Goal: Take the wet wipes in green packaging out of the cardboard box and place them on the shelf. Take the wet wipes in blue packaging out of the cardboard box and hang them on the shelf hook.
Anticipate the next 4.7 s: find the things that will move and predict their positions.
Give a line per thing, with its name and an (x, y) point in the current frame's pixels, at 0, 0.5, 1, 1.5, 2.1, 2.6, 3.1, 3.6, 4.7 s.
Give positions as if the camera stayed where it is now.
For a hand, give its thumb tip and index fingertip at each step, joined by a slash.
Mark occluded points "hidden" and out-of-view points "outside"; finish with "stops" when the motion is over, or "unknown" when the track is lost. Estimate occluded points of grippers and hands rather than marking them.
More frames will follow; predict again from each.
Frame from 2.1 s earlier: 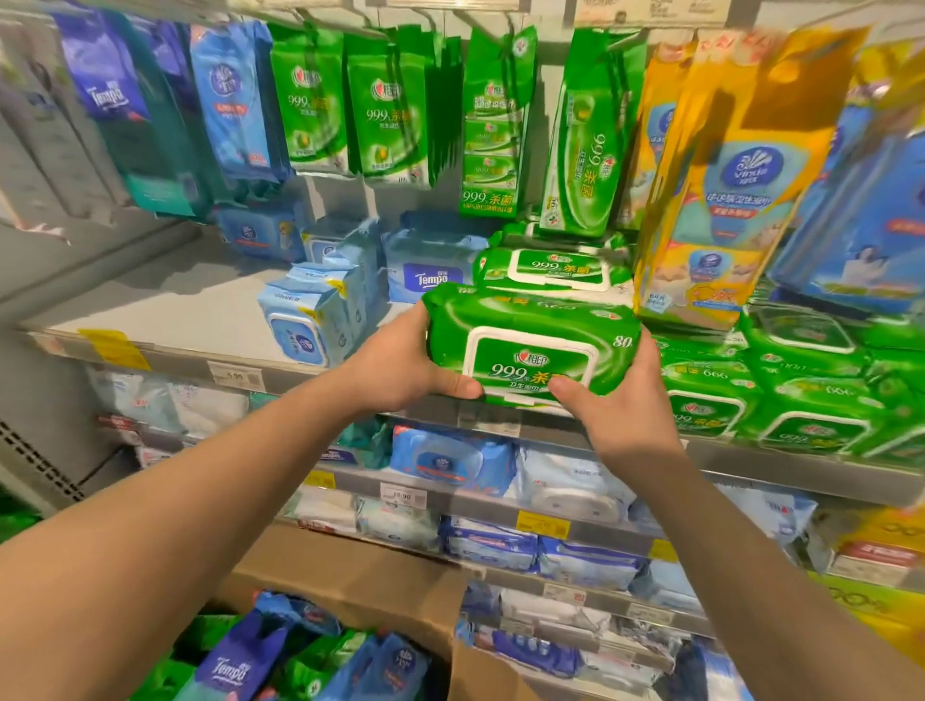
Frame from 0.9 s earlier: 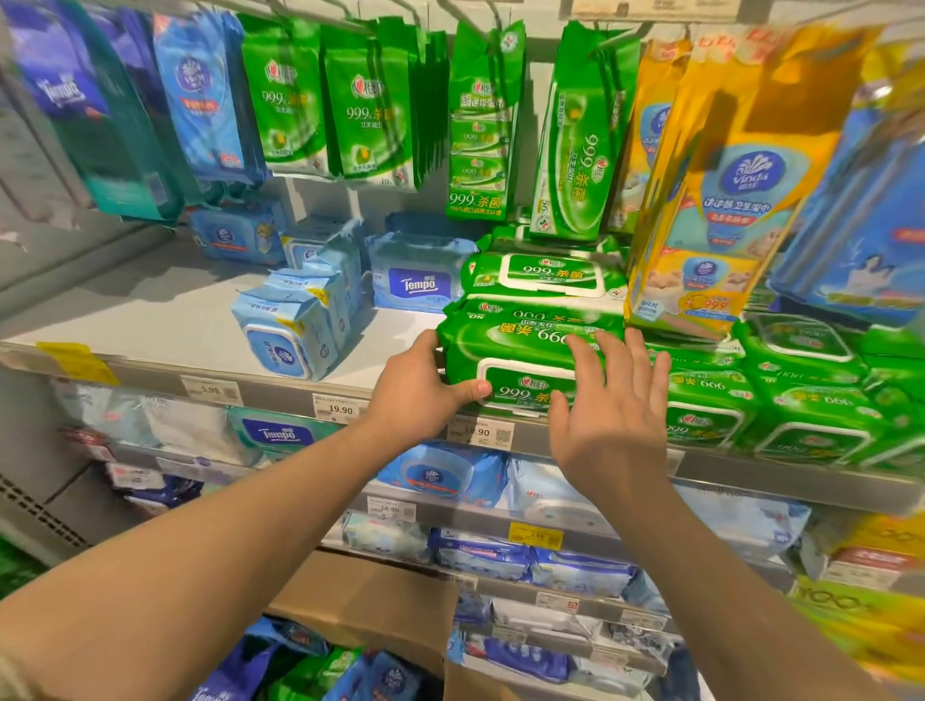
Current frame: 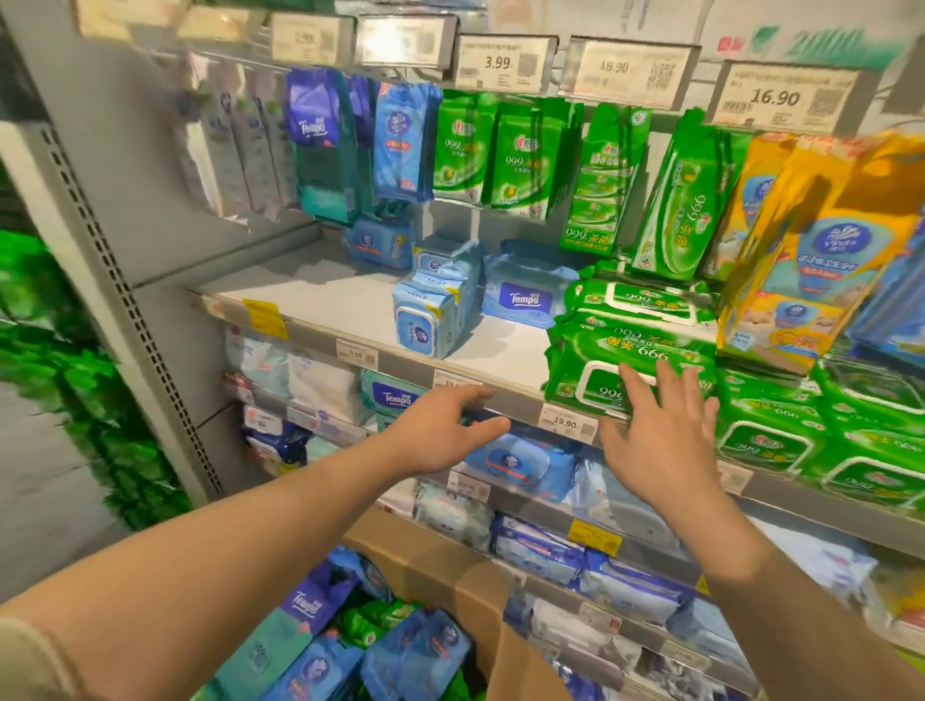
left hand: (505, 421)/(492, 389) (386, 472)/(372, 425) (258, 535)/(265, 483) (147, 593)/(180, 541) (184, 615)/(207, 575) (288, 651)/(284, 625) (306, 695)/(302, 679) (301, 693)/outside outside
right hand: (609, 416)/(631, 363) (480, 459)/(492, 409) (337, 535)/(377, 469) (251, 583)/(308, 512) (280, 611)/(325, 538) (332, 642)/(374, 574) outside/(371, 664) outside outside

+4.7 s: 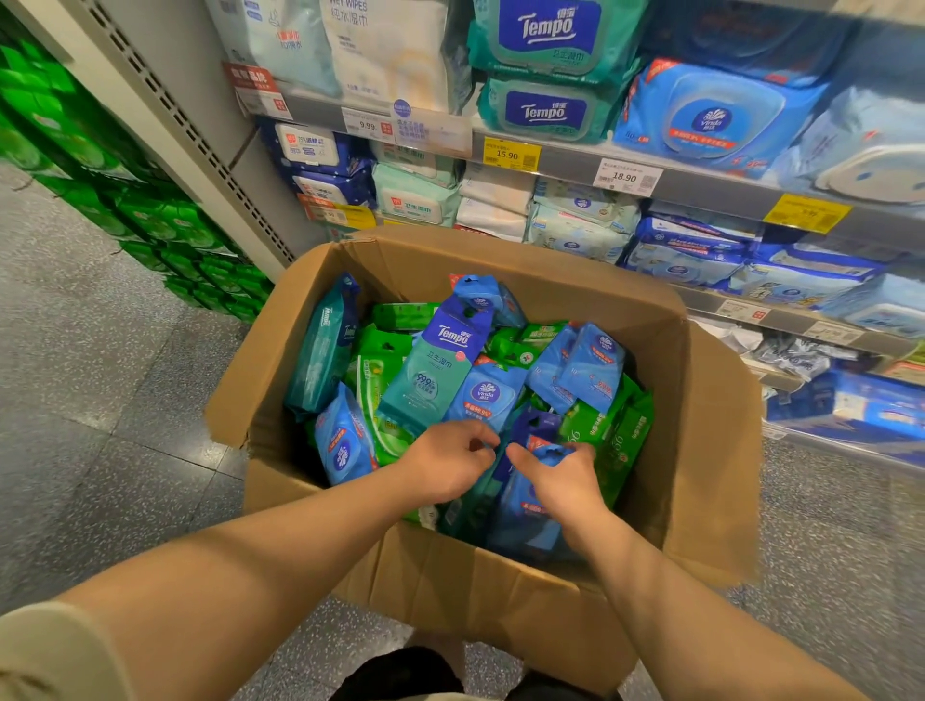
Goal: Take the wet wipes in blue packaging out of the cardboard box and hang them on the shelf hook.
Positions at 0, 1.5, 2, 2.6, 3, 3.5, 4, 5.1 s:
small blue Vinda wipes pack: (529, 503) (553, 2) outside outside outside outside outside outside
left hand: (492, 449)/(496, 441) outside unknown
right hand: (509, 448)/(557, 446) outside unknown

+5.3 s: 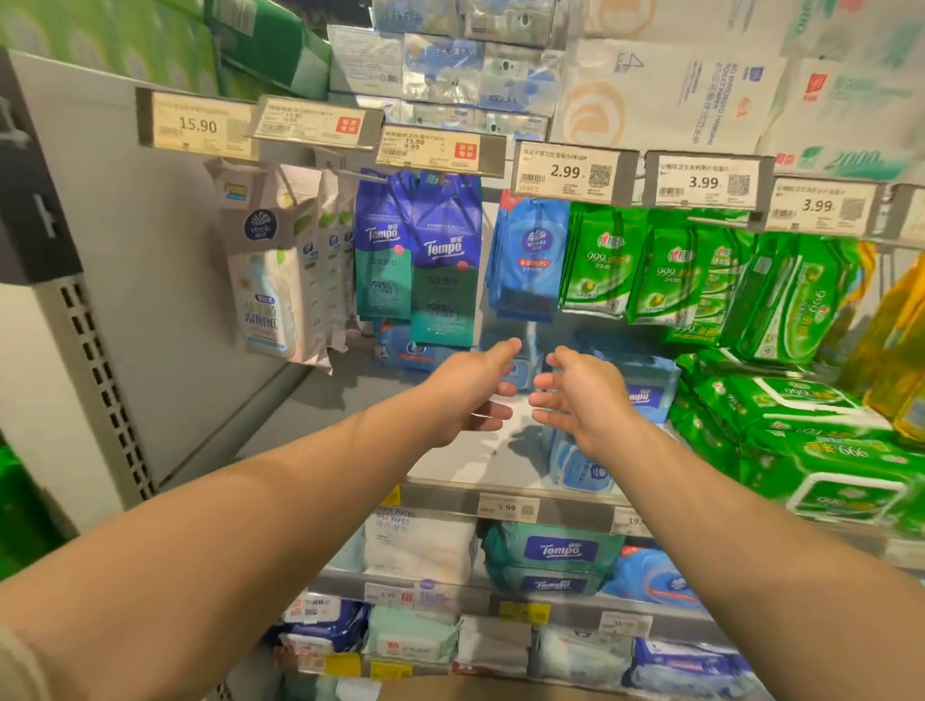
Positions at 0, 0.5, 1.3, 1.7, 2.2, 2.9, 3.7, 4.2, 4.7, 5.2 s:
small blue Vinda wipes pack: outside outside outside outside outside outside outside (582, 590) (583, 330) (574, 279)
left hand: (517, 340)/(514, 373) (500, 541)/(512, 557) outside outside outside outside outside (562, 656)/(545, 596) (548, 382)/(554, 359) (539, 321)/(539, 300)
right hand: (555, 355)/(544, 363) (553, 555)/(540, 546) outside outside outside outside outside (591, 632)/(581, 635) (591, 381)/(578, 395) (588, 321)/(570, 321)

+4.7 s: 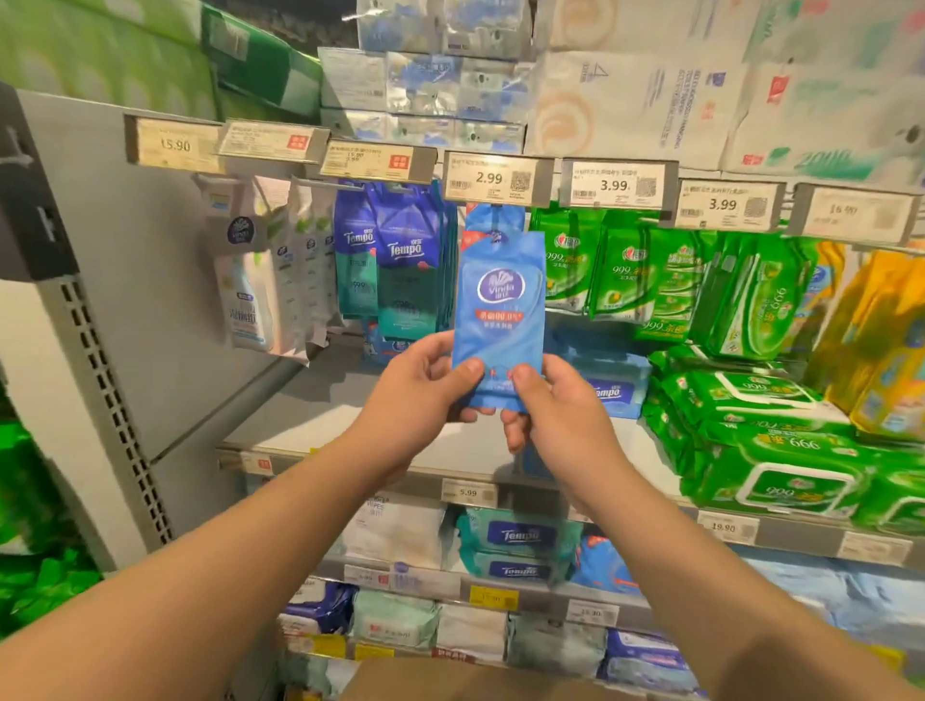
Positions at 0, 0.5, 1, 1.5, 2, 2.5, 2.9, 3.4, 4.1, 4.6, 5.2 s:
small blue Vinda wipes pack: (499, 318) (497, 274) (495, 272) (497, 258) (490, 264) stops
left hand: (478, 366)/(485, 346) (474, 312)/(477, 293) (478, 295)/(486, 298) (488, 295)/(489, 316) (477, 317)/(482, 351) (477, 364)/(459, 385) (496, 481)/(485, 457) (521, 652)/(495, 578) outside outside outside
right hand: (517, 366)/(506, 379) (518, 312)/(501, 312) (518, 295)/(500, 310) (517, 285)/(505, 299) (512, 335)/(505, 342) (510, 391)/(505, 382) (518, 473)/(529, 427) (560, 606)/(574, 541) outside outside outside

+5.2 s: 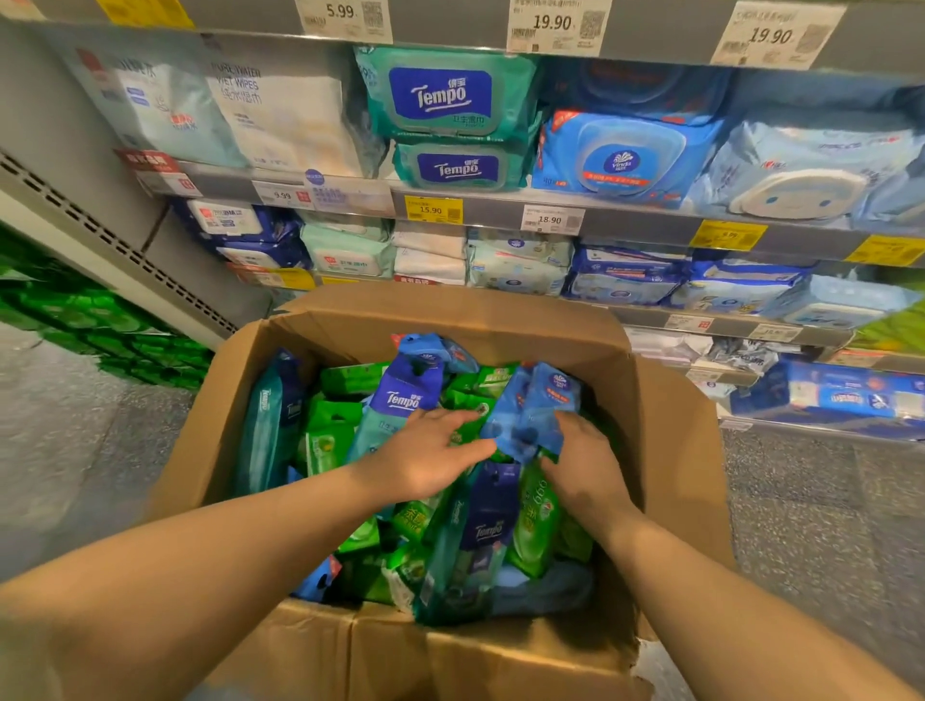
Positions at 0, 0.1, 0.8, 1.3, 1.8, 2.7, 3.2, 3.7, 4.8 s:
small blue Vinda wipes pack: (548, 406) (548, 405) (538, 399) (524, 311) (498, 185) (347, 16) outside outside outside
left hand: (493, 442)/(477, 408) (486, 441)/(470, 412) (465, 406)/(474, 397) (484, 340)/(477, 272) (486, 271)/(516, 216) outside outside outside outside
right hand: (543, 462)/(554, 420) (547, 460)/(555, 425) (571, 374)/(561, 377) (588, 232)/(578, 253) (612, 3)/(515, 34) (402, 46)/(401, 45) outside outside outside

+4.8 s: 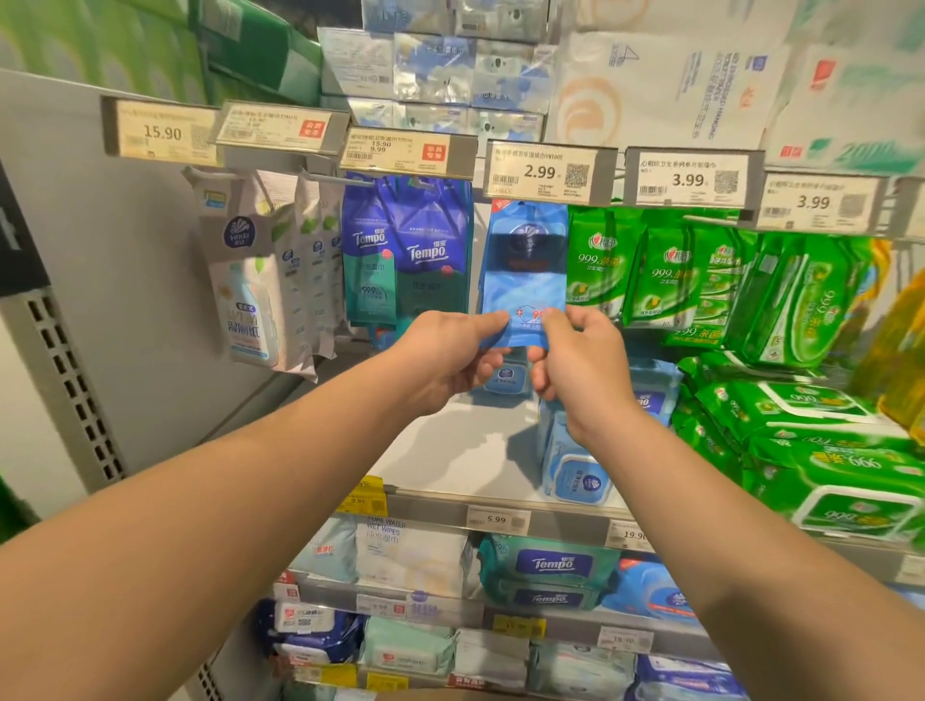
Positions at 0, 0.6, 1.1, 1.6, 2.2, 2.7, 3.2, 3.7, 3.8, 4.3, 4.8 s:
left hand: (505, 319)/(501, 335) (489, 337)/(489, 362) (540, 470)/(508, 437) (574, 643)/(529, 569) outside outside outside outside outside outside outside
right hand: (550, 312)/(551, 311) (548, 349)/(546, 368) (573, 473)/(575, 465) (600, 601)/(605, 528) outside outside outside outside outside outside outside

